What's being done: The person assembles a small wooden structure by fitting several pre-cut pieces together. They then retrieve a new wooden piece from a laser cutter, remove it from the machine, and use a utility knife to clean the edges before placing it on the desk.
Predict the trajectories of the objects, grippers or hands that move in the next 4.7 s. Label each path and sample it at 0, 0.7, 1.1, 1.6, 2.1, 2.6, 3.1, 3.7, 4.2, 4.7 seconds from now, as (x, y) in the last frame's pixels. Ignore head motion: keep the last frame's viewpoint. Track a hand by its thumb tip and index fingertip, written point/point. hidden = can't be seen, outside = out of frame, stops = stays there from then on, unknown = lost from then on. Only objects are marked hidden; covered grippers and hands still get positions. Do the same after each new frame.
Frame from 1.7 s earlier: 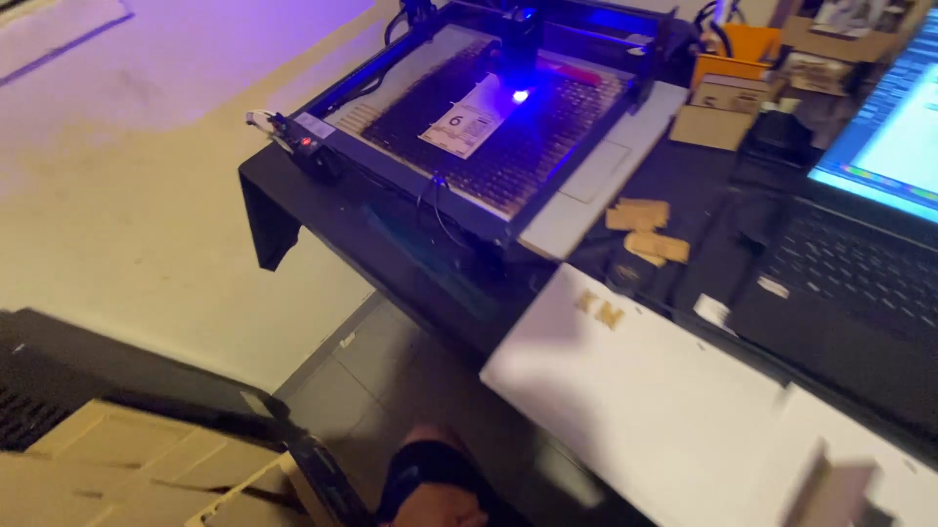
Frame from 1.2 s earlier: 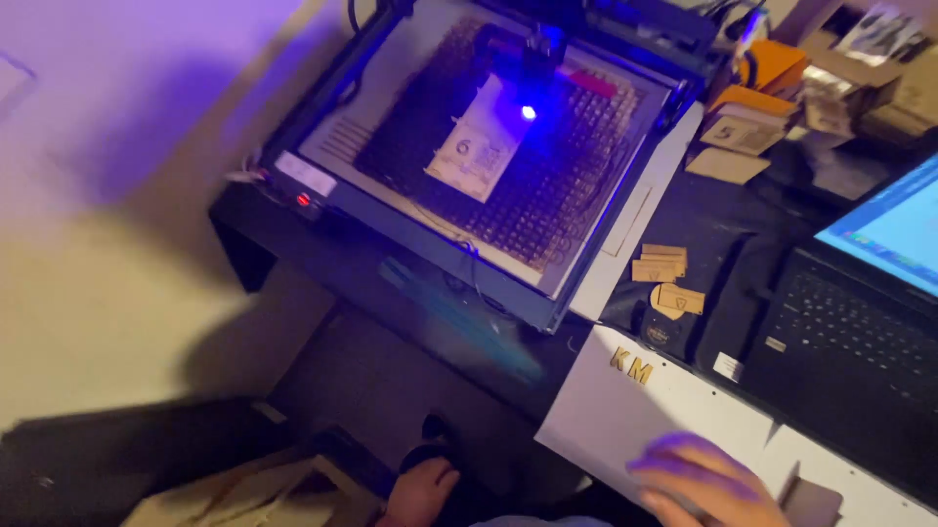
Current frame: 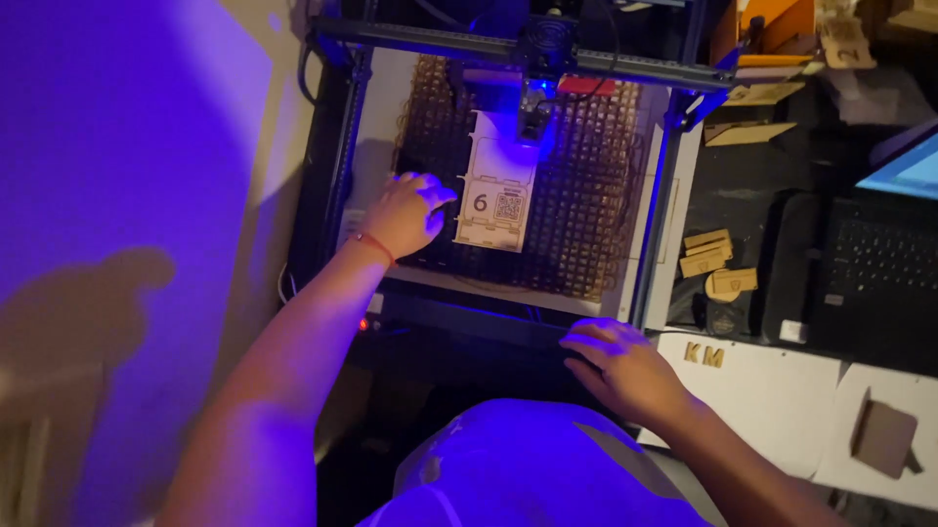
left hand: (441, 216)/(453, 201) (473, 178)/(467, 177) (476, 184)/(473, 178) (474, 172)/(479, 169) (469, 201)/(483, 167) (468, 207)/(488, 164) (466, 207)/(482, 167) (466, 210)/(475, 175) (468, 210)/(480, 171) (463, 213)/(484, 169)
right hand: (569, 362)/(564, 344) (493, 265)/(492, 253) (499, 245)/(499, 235) (515, 192)/(519, 190) (505, 193)/(514, 179) (502, 208)/(512, 179) (507, 205)/(521, 179) (512, 201)/(518, 180) (505, 213)/(519, 177) (505, 211)/(518, 174)

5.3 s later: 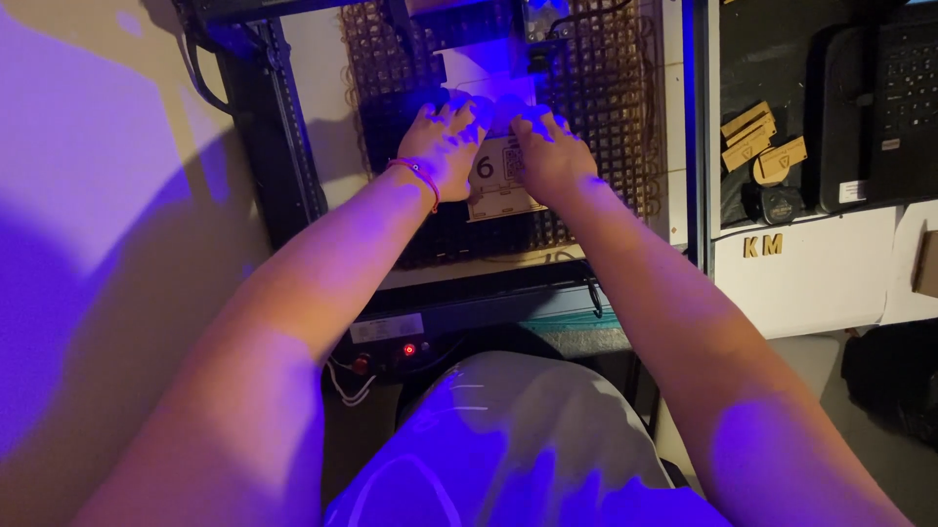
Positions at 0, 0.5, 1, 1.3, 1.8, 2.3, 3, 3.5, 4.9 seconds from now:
wooden plaque engraved with 6 and QR code: (500, 164) (500, 165) (501, 167) (500, 169) (502, 172) (502, 182) (505, 194) (505, 193) (505, 162)
left hand: (464, 181)/(481, 131) (466, 189)/(480, 131) (467, 193)/(479, 133) (472, 198)/(484, 128) (477, 197)/(482, 124) (478, 201)/(491, 117) (479, 203)/(488, 117) stops
right hand: (526, 170)/(518, 126) (527, 168)/(515, 127) (520, 175)/(516, 134) (525, 178)/(518, 137) (529, 178)/(523, 148) (520, 180)/(525, 163) (530, 197)/(531, 193) (534, 199)/(529, 182) (479, 260)/(491, 196)

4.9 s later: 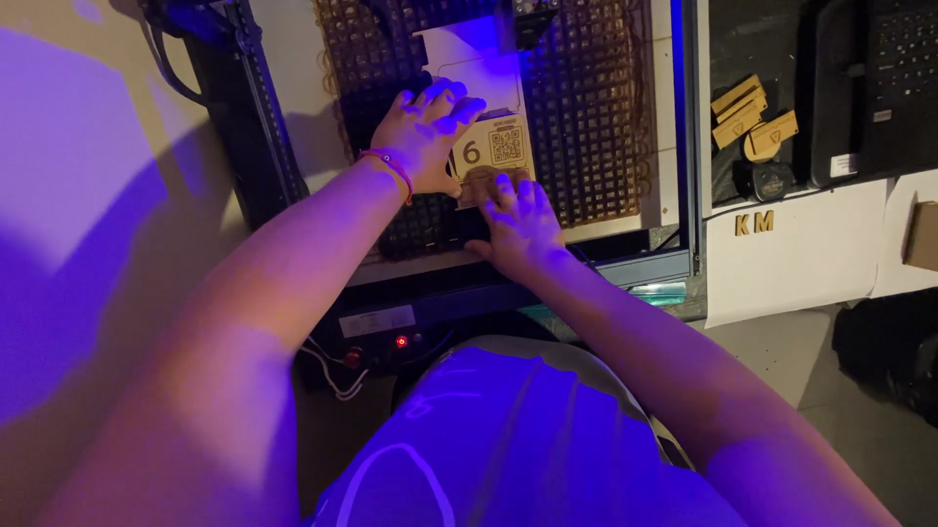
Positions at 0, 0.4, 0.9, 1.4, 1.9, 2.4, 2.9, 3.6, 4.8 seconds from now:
left hand: (460, 195)/(481, 108) (476, 157)/(480, 114) (509, 129)/(483, 137) (506, 126)/(481, 134) (507, 127)/(484, 130) (506, 133)/(479, 128) (506, 136)/(480, 134) (504, 133)/(487, 129) (488, 121)/(469, 123)
right hand: (468, 249)/(477, 183) (464, 247)/(474, 174) (470, 250)/(474, 179) (484, 243)/(475, 181) (488, 241)/(476, 184) (491, 240)/(474, 182) (479, 246)/(475, 180) (485, 245)/(476, 189) (476, 252)/(478, 183)

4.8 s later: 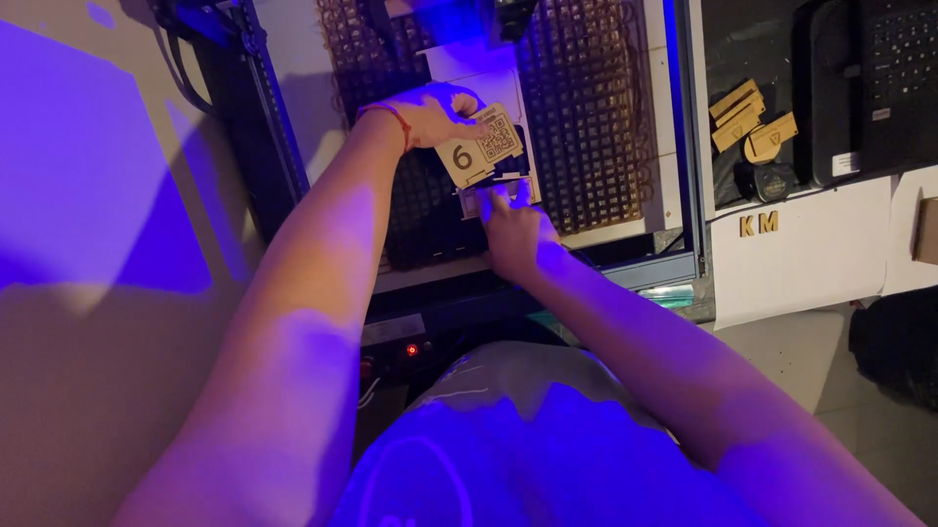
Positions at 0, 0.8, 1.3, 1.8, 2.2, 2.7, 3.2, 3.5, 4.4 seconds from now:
wooden plaque engraved with 6 and QR code: (479, 146) (404, 130) (434, 173) (437, 171) (438, 169) (506, 229) (784, 237) outside outside
left hand: (488, 129)/(470, 133) (410, 109)/(393, 119) (454, 154)/(441, 153) (453, 149)/(426, 148) (453, 146)/(448, 143) (528, 219)/(511, 213) (789, 325)/(750, 262) outside/(935, 351) outside
right hand: (482, 258)/(482, 191) (471, 249)/(478, 186) (473, 242)/(484, 204) (474, 238)/(486, 201) (476, 240)/(488, 208) (577, 245)/(569, 233) (826, 252)/(800, 266) outside outside

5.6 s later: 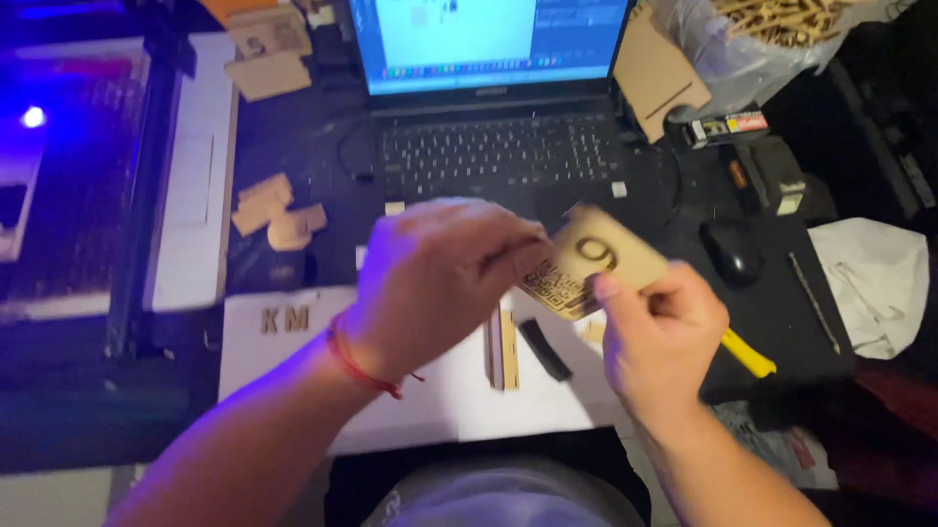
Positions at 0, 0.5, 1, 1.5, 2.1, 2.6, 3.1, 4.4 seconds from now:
wooden plaque engraved with 6 and QR code: (589, 263) outside outside (578, 454) (436, 359) (571, 396) (662, 484) (676, 517)
yellow utility knife: (744, 353) (744, 353) (744, 353) (744, 353) (744, 353) (725, 313) hidden hidden
left hand: (549, 249)/(535, 245) (568, 499)/(577, 467) (615, 509)/(661, 457) (554, 444)/(552, 434) (422, 344)/(423, 332) (573, 370)/(573, 357) (670, 453)/(680, 427) (694, 505)/(680, 484)
right hand: (608, 281)/(622, 293) outside/(700, 494) (679, 520)/(624, 474) (635, 333)/(625, 334) (795, 134)/(788, 138) (728, 328)/(724, 315) (754, 464)/(722, 439) (766, 495)/(738, 472)

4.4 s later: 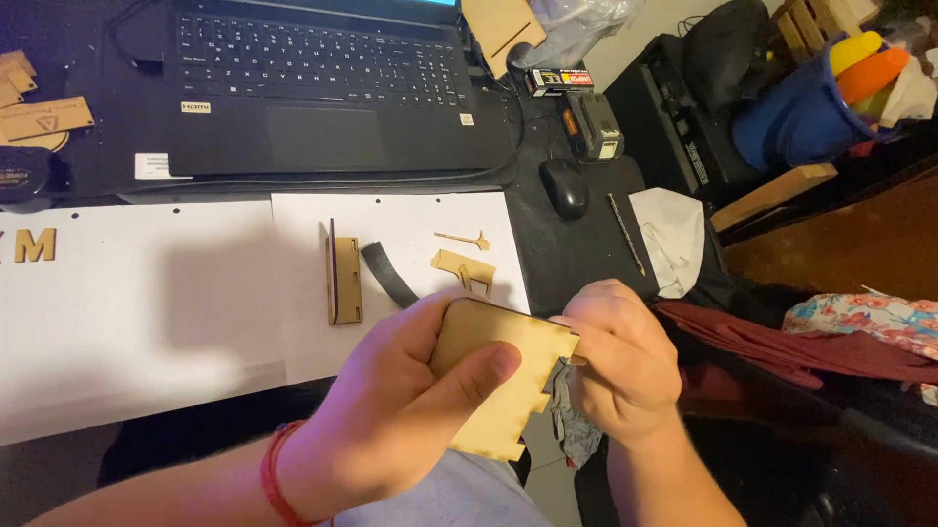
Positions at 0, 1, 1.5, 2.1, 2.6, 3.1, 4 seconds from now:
wooden plaque engraved with 6 and QR code: (498, 378) (507, 394) (511, 401) (493, 382) (482, 370) (473, 346) (472, 350)
yellow utility knife: hidden hidden (561, 306) hidden hidden (537, 382) (566, 444)
left hand: (512, 354)/(504, 351) (510, 368)/(510, 358) (511, 377)/(509, 369) (503, 367)/(504, 347) (495, 347)/(487, 341) (479, 307)/(483, 292) (476, 318)/(474, 300)
right hand: (578, 344)/(555, 328) (566, 354)/(556, 332) (572, 362)/(563, 339) (583, 377)/(566, 343) (599, 327)/(593, 317) (560, 388)/(532, 375) (519, 423)/(542, 412)

